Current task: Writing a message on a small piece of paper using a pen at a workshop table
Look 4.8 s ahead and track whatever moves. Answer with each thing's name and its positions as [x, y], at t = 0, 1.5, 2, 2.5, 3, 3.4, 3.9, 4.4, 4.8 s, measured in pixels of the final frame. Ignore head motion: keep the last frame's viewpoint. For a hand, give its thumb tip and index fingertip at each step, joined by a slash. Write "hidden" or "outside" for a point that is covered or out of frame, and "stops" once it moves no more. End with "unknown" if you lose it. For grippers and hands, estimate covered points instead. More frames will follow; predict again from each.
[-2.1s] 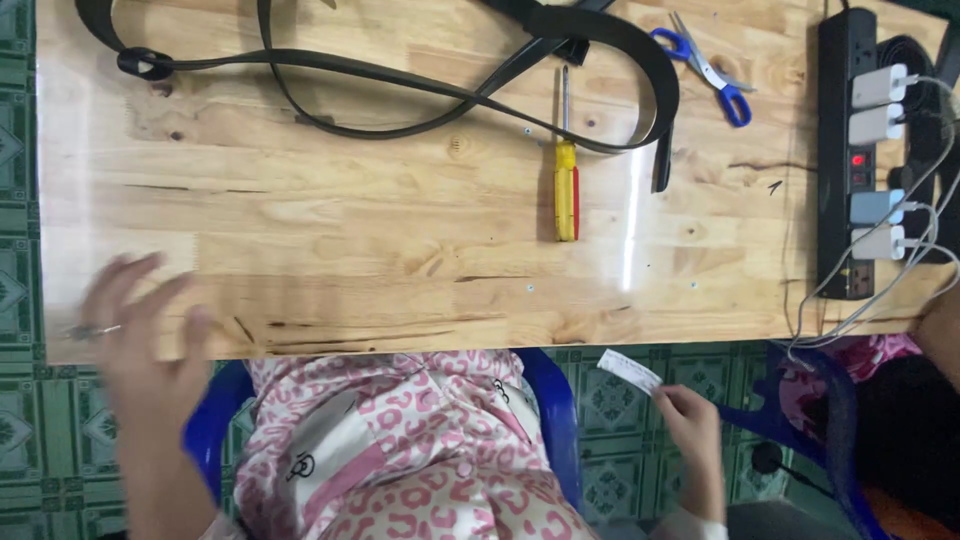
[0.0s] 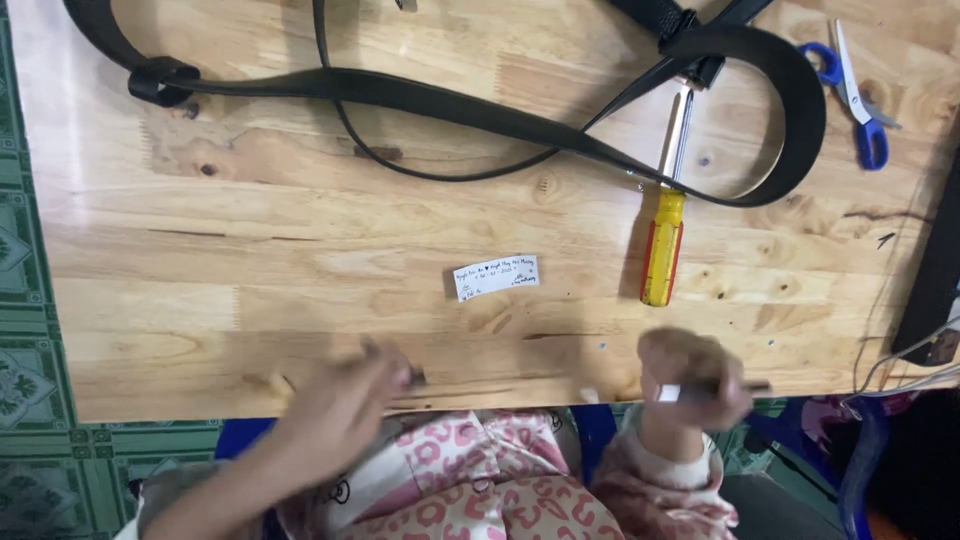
small white paper note with handwriting: [497, 276] [490, 259] stops
black pen with silver tip: [713, 391] [550, 281] [569, 262] [577, 303] [549, 295] [544, 281] [551, 289] [516, 278] [536, 276]
black pen cap: [410, 376] [439, 221] stops
left hand: [412, 380]/[419, 400] [497, 365]/[502, 275] [492, 358]/[498, 275] [495, 364]/[501, 275] [494, 357]/[501, 275] [492, 359]/[500, 275] [491, 354]/[499, 271] [490, 355]/[490, 277] [488, 352]/[498, 272]
right hand: [709, 388]/[658, 401] [526, 266]/[537, 259] [549, 240]/[545, 250] [574, 265]/[573, 281] [516, 272]/[531, 273] [503, 263]/[520, 262] [496, 263]/[507, 293] [486, 247]/[506, 263] [501, 248]/[516, 262]

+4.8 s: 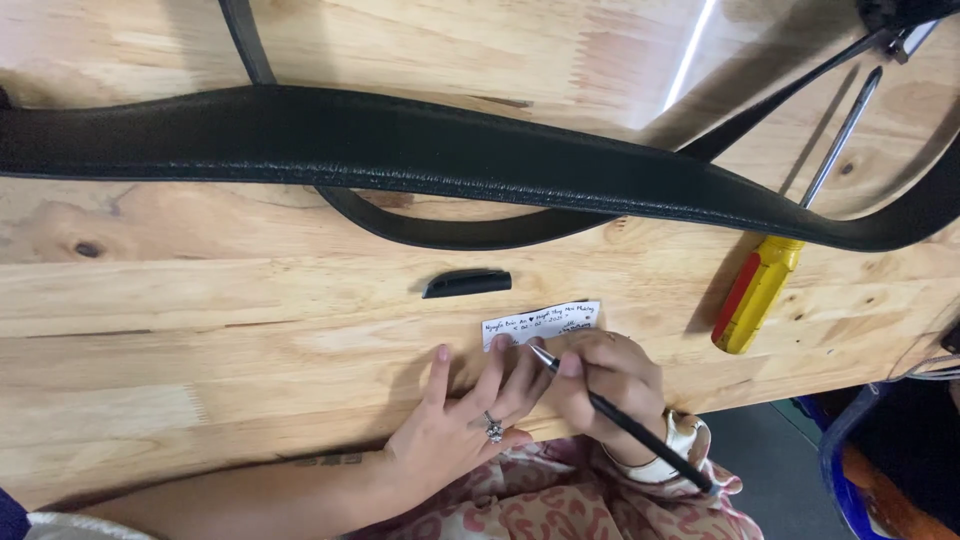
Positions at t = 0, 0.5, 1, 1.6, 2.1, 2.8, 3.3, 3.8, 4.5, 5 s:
black pen with silver tip: [622, 420] [600, 443] [634, 420] [607, 434] [599, 432] [595, 431] [592, 428] [596, 428] [596, 428] [638, 410]
right hand: [566, 358]/[590, 384] [558, 368]/[587, 411] [576, 356]/[595, 392] [554, 363]/[590, 400] [551, 359]/[586, 396] [550, 360]/[581, 393] [550, 358]/[580, 393] [550, 354]/[584, 391] [557, 356]/[586, 392] [579, 346]/[608, 381]

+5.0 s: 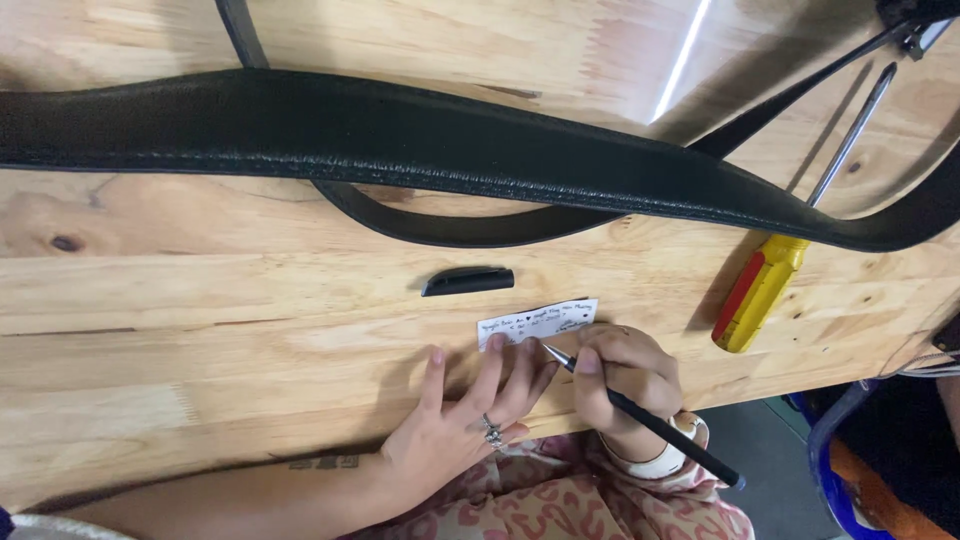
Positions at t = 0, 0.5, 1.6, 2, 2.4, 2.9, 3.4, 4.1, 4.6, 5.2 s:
black pen with silver tip: [642, 415] [604, 430] [593, 436] [605, 433] [596, 432] [594, 433] [612, 427] [602, 433] [607, 431] [612, 429]
left hand: [530, 419]/[551, 353] [534, 425]/[537, 354] [537, 436]/[538, 356] [536, 433]/[540, 358] [537, 432]/[535, 356] [536, 431]/[522, 353] [532, 425]/[535, 352] stops
right hand: [582, 349]/[611, 384] [553, 361]/[577, 387] [545, 362]/[579, 397] [550, 363]/[584, 398] [550, 359]/[580, 394] [549, 359]/[581, 394] [562, 350]/[584, 382] [550, 355]/[586, 392] [561, 353]/[588, 391] [561, 354]/[590, 389]

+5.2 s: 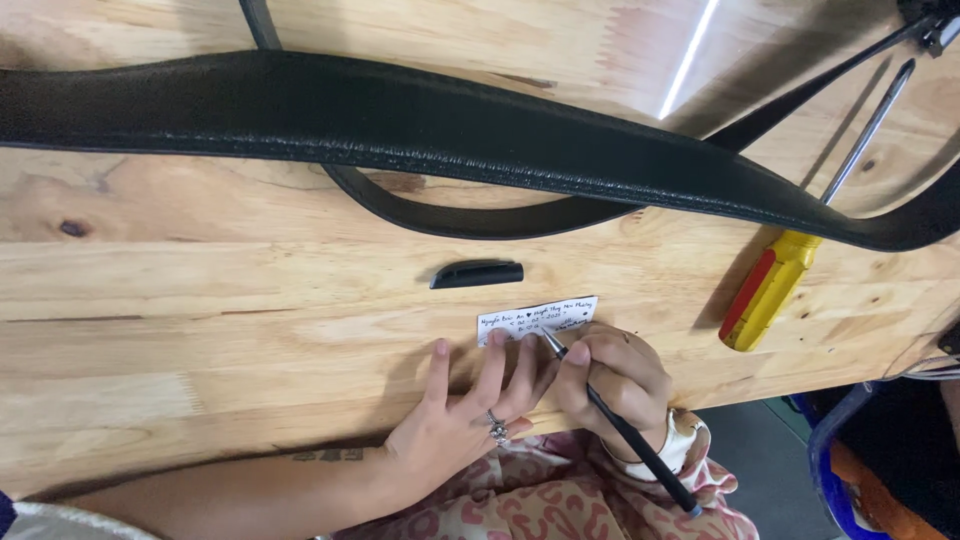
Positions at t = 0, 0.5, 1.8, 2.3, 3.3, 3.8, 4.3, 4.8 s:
black pen with silver tip: [621, 423] [617, 425] [620, 422] [625, 423] [640, 431] [625, 424] [616, 426] [613, 425]
left hand: [538, 422]/[545, 347] [539, 419]/[539, 344] [539, 415]/[544, 344] [538, 415]/[547, 345] [544, 424]/[532, 338] [544, 422]/[522, 347] stops
right hand: [570, 347]/[599, 383] [572, 346]/[600, 392] [574, 343]/[601, 383] [582, 343]/[611, 388] [598, 374]/[626, 398] [576, 350]/[601, 383] [567, 348]/[592, 385] [565, 346]/[598, 389]

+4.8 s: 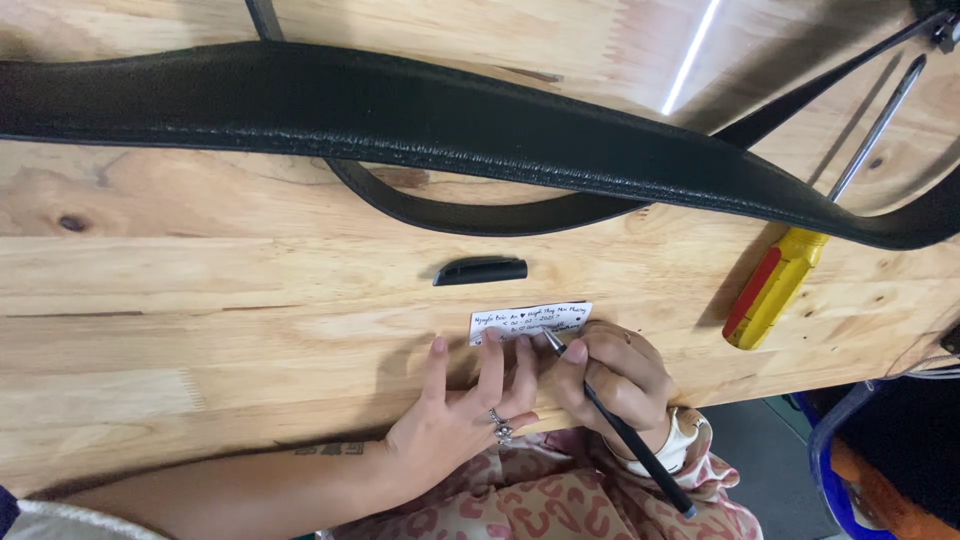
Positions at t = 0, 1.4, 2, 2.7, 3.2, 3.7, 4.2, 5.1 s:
black pen with silver tip: [618, 423] [669, 407] [766, 364] [786, 380] [791, 371] [702, 426] [653, 426] [757, 385]
left hand: [544, 416]/[521, 340] [547, 418]/[529, 345] [540, 440]/[555, 359] [542, 453]/[557, 372] [543, 457]/[562, 373] [546, 453]/[556, 365] [546, 451]/[547, 363] [541, 437]/[555, 366]
right hand: [571, 342]/[603, 386] [615, 330]/[608, 347] [754, 312]/[759, 349] [788, 349]/[766, 365] [818, 340]/[769, 345] [688, 384]/[679, 377] [617, 378]/[629, 396] [793, 358]/[736, 362]

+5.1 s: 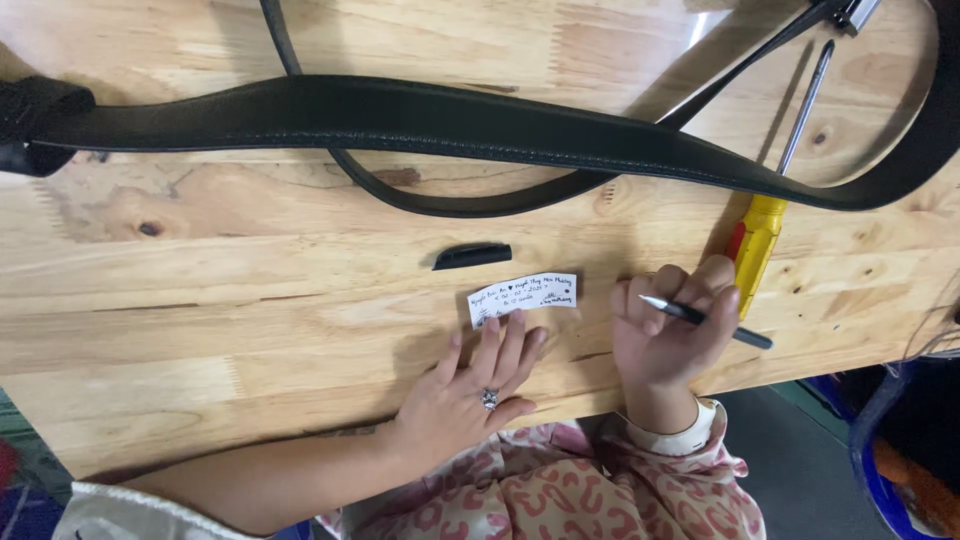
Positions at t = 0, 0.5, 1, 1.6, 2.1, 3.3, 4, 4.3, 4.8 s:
black pen with silver tip: [705, 320] [719, 305] [711, 313] [604, 392] [617, 377] [678, 323] [601, 376] [596, 373] [595, 368]
left hand: [540, 406]/[542, 333] [510, 356]/[556, 356] [542, 401]/[554, 358] [541, 436]/[544, 341] [538, 423]/[541, 338] [538, 409]/[542, 335] [532, 409]/[535, 334] stops
right hand: [727, 289]/[689, 305] [751, 270]/[704, 294] [738, 273]/[690, 294] [559, 369]/[585, 350] [553, 341]/[559, 353] [692, 292]/[665, 300] [566, 331]/[590, 355] [559, 324]/[583, 351] [556, 323]/[584, 350]

